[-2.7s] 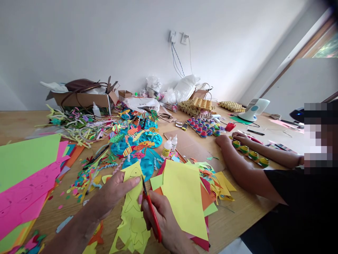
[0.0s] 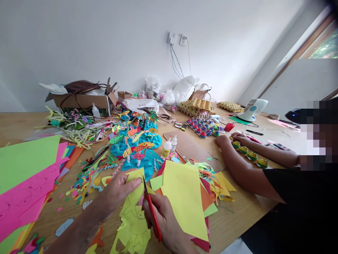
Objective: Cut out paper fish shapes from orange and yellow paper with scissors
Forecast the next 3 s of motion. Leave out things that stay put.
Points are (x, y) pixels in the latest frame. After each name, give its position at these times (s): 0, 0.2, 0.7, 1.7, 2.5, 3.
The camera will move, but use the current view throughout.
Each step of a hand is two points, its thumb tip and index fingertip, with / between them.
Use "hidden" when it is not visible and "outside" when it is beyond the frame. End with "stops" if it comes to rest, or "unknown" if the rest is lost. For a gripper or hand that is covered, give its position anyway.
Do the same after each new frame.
red-handled scissors: (152, 207) (152, 208) (151, 208) (151, 209) (151, 211) (153, 215)
yellow paper with drawn fish outlines: (134, 211) (133, 211) (133, 211) (133, 213) (131, 215) (127, 218)
left hand: (146, 181)/(146, 188) (147, 182)/(146, 190) (147, 181)/(142, 194) (146, 182)/(140, 192) (143, 184)/(142, 191) (143, 194)/(141, 199)
right hand: (143, 198)/(148, 217) (144, 196)/(148, 216) (143, 198)/(149, 216) (143, 201)/(149, 218) (143, 202)/(150, 218) (146, 209)/(154, 220)

